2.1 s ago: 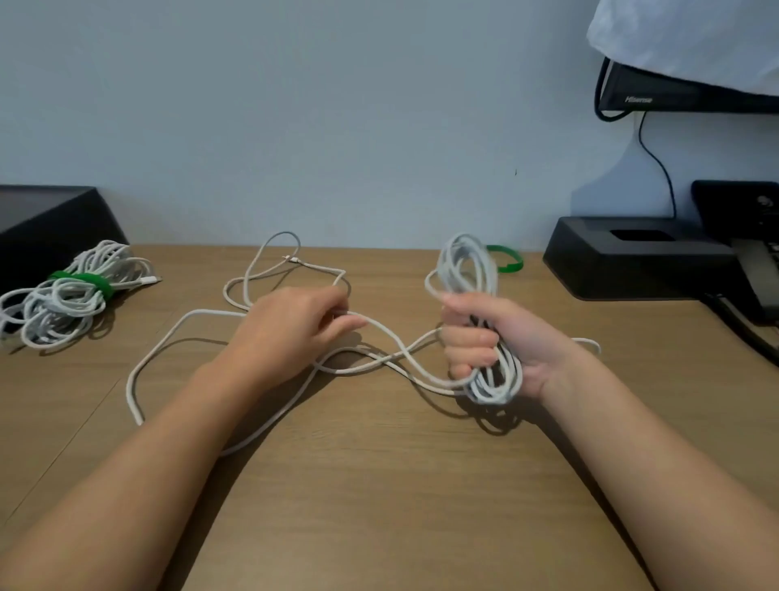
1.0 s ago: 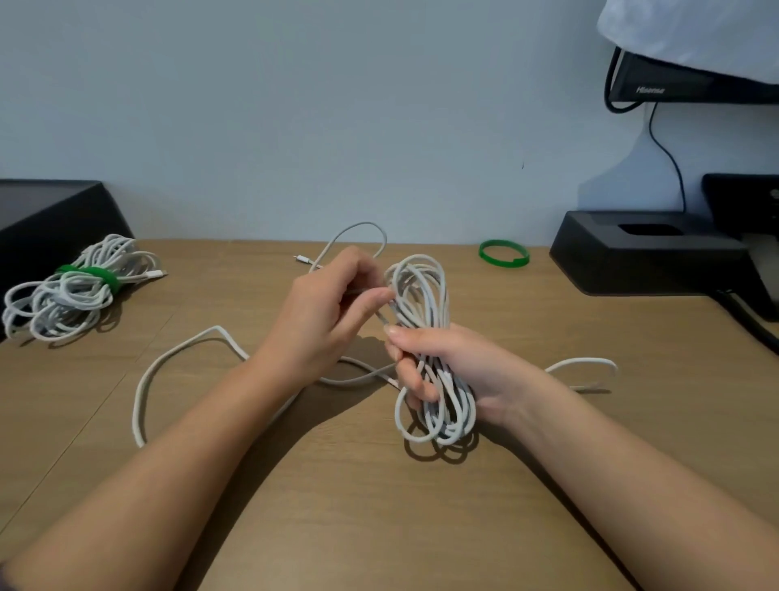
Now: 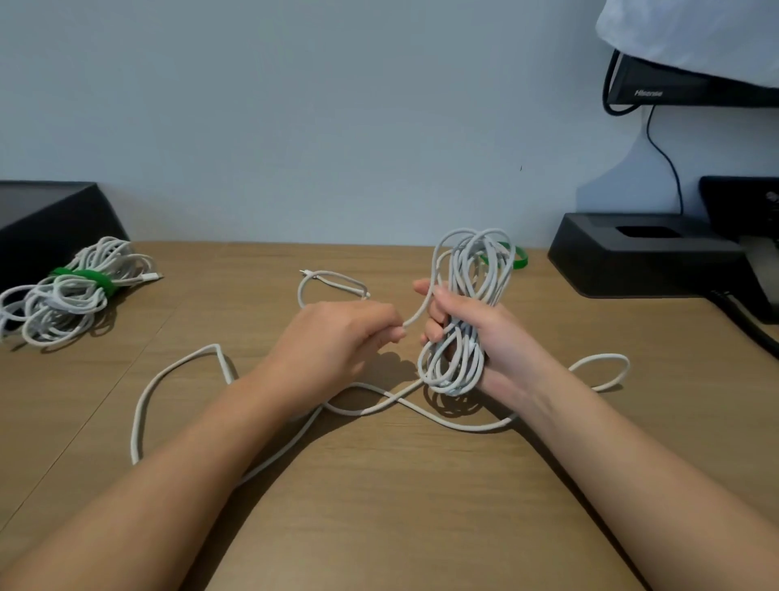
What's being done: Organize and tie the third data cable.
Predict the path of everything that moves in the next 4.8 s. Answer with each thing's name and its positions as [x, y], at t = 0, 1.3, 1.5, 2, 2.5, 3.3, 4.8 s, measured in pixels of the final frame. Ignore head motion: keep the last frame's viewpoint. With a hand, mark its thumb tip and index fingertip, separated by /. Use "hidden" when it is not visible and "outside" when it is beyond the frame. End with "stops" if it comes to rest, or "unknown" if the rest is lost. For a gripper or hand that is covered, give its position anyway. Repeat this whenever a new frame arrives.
white data cable: [466, 312] [487, 334] [491, 318] [504, 319] [430, 358] [501, 295] [461, 312]
left hand: [402, 322]/[390, 334] [348, 328]/[346, 325] [351, 358]/[364, 344] [355, 301]/[338, 325] [399, 301]/[373, 290] [343, 274]/[333, 293] [420, 347]/[405, 372]
right hand: [428, 292]/[410, 291] [441, 313]/[455, 334] [447, 292]/[459, 309] [457, 297]/[470, 313] [380, 350]/[401, 364] [462, 262]/[468, 259] [416, 304]/[415, 301]

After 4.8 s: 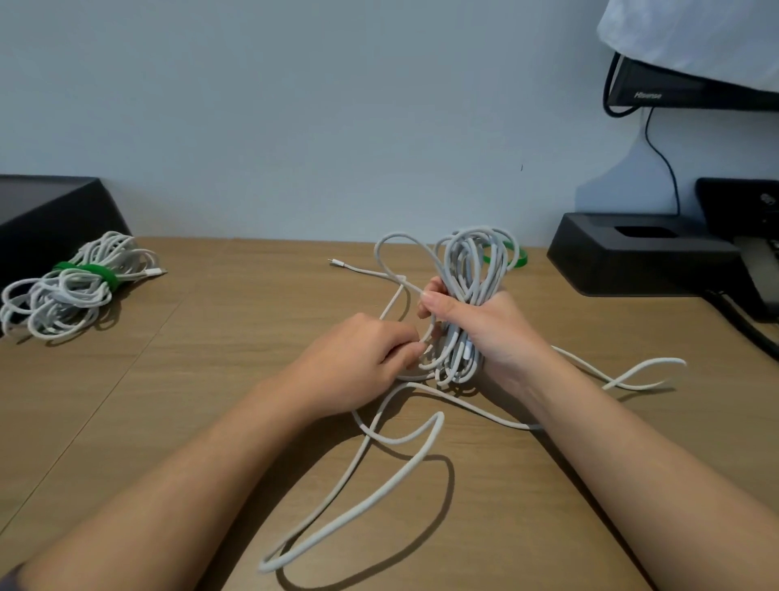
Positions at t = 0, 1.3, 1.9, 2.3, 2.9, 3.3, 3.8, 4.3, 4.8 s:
white data cable: [464, 307] [483, 298] [515, 279] [513, 277] [497, 322] [475, 321] [446, 357] [464, 320] [485, 300]
left hand: [423, 342]/[409, 367] [409, 315]/[403, 317] [404, 329]/[408, 341] [389, 319]/[389, 332] [357, 299]/[346, 308] [388, 293]/[394, 301] [396, 281]/[363, 286] [363, 271]/[356, 298] [389, 303]/[382, 316]
right hand: [420, 300]/[420, 297] [456, 252]/[467, 286] [496, 236]/[502, 266] [498, 230]/[500, 268] [442, 305]/[448, 315] [424, 309]/[414, 314] [390, 353]/[412, 363] [426, 276]/[447, 311] [455, 263]/[445, 274]

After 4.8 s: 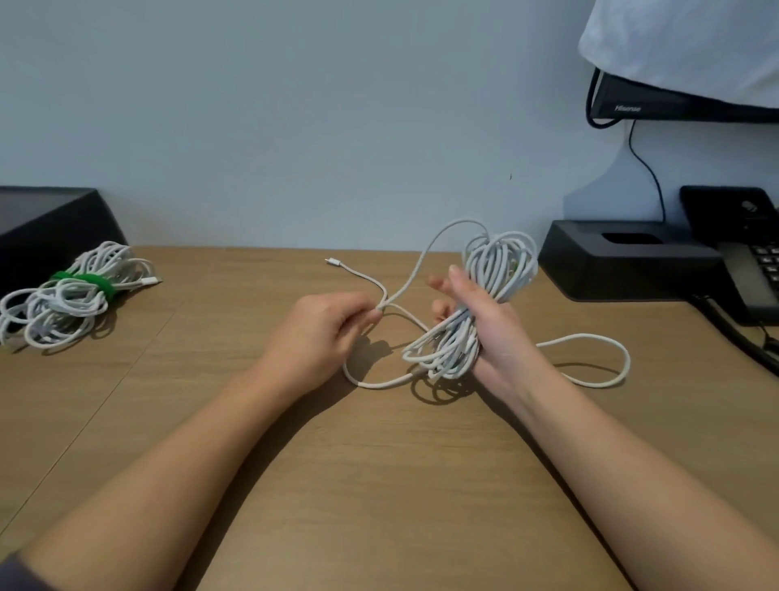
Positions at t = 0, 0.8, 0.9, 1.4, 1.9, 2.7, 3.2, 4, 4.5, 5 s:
white data cable: [472, 307] [480, 328] [481, 333] [436, 366] [422, 373] [473, 309] [473, 300] [462, 302] [399, 321] [396, 316]
left hand: [379, 310]/[373, 322] [349, 305]/[316, 315] [343, 317]/[315, 317] [384, 307]/[358, 314] [385, 301]/[358, 299] [359, 293]/[360, 307] [390, 315]/[377, 342] [376, 307]/[383, 317] [352, 278]/[373, 304] [366, 322]/[369, 293]
right hand: [443, 271]/[432, 282] [433, 309]/[456, 319] [433, 322]/[449, 331] [391, 337]/[403, 370] [378, 377]/[368, 380] [443, 276]/[441, 282] [451, 267]/[438, 278] [422, 279]/[437, 296] [416, 339]/[406, 323] [413, 321]/[400, 301]

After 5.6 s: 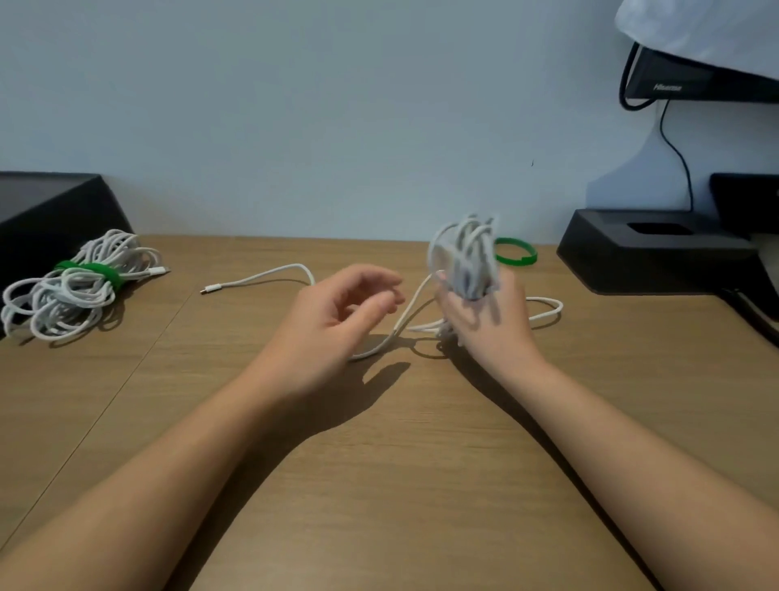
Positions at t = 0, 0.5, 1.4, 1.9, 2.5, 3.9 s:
white data cable: [466, 280] [484, 291] [484, 294] [514, 289] [532, 295] [513, 292]
left hand: [389, 291]/[404, 281] [440, 333]/[420, 332] [436, 321]/[405, 296] [453, 378]/[443, 302] [326, 308]/[336, 310] [359, 271]/[362, 290]
right hand: [431, 282]/[436, 285] [446, 262]/[451, 271] [473, 241]/[473, 271] [492, 234]/[509, 274] [493, 253]/[523, 278] [491, 247]/[498, 276]

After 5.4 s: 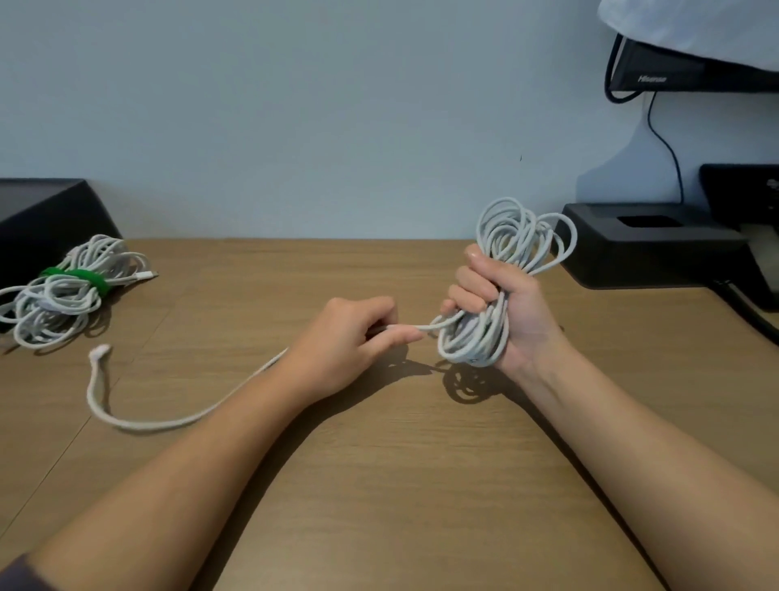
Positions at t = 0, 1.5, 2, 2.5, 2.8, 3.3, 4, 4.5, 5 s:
white data cable: [497, 286] [466, 302] [458, 303] [486, 288] [510, 284] [460, 334] [427, 293] [395, 302] [401, 291]
left hand: [426, 332]/[385, 342] [354, 273]/[349, 288] [396, 311]/[394, 314] [400, 333]/[366, 355] [391, 338]/[381, 351] [407, 308]/[397, 293] [359, 273]/[363, 231] [393, 323]/[393, 291] [366, 279]/[369, 269]
right hand: [459, 255]/[481, 277] [432, 269]/[435, 279] [423, 283]/[397, 289] [455, 259]/[449, 256] [475, 250]/[497, 270] [408, 326]/[399, 334] [426, 305]/[425, 306] [407, 290]/[403, 287] [408, 306]/[413, 297]

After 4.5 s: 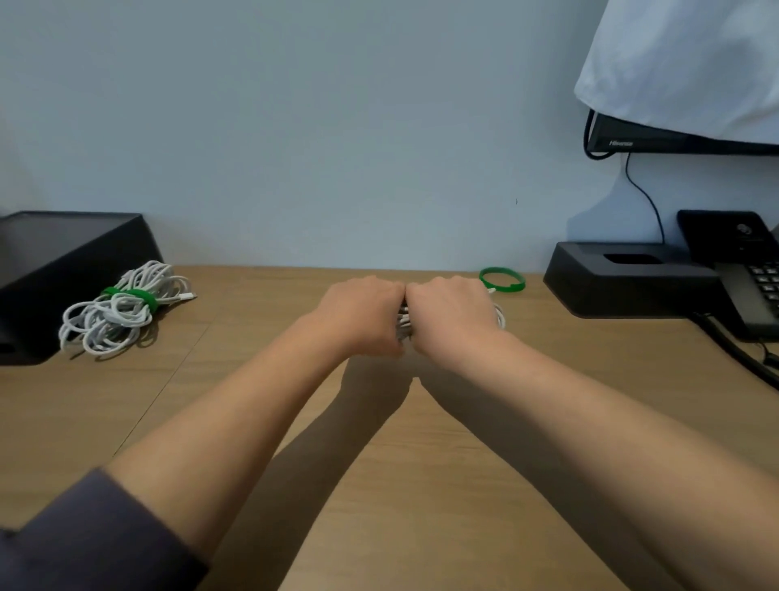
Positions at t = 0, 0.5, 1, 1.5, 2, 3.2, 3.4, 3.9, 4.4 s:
white data cable: [405, 322] [411, 312] [405, 325] [410, 330] [413, 328] [377, 309] [368, 313] [371, 312] [382, 300]
green cable tie: [502, 279] [502, 279] [502, 279] [502, 279] [502, 279] [450, 289] [449, 327] [444, 324] [441, 335]
left hand: [404, 340]/[404, 312] [381, 301]/[385, 292] [395, 327]/[389, 316] [379, 333]/[382, 319] [405, 342]/[402, 333] [365, 324]/[358, 324] [358, 331]/[349, 335] [364, 331]/[354, 334] [392, 321]/[390, 324]
right hand: [416, 311]/[413, 308] [417, 326]/[421, 318] [412, 328]/[402, 315] [418, 332]/[424, 323] [434, 324]/[437, 318] [456, 292]/[452, 299] [455, 308]/[445, 317] [450, 307]/[435, 314] [438, 325]/[421, 325]

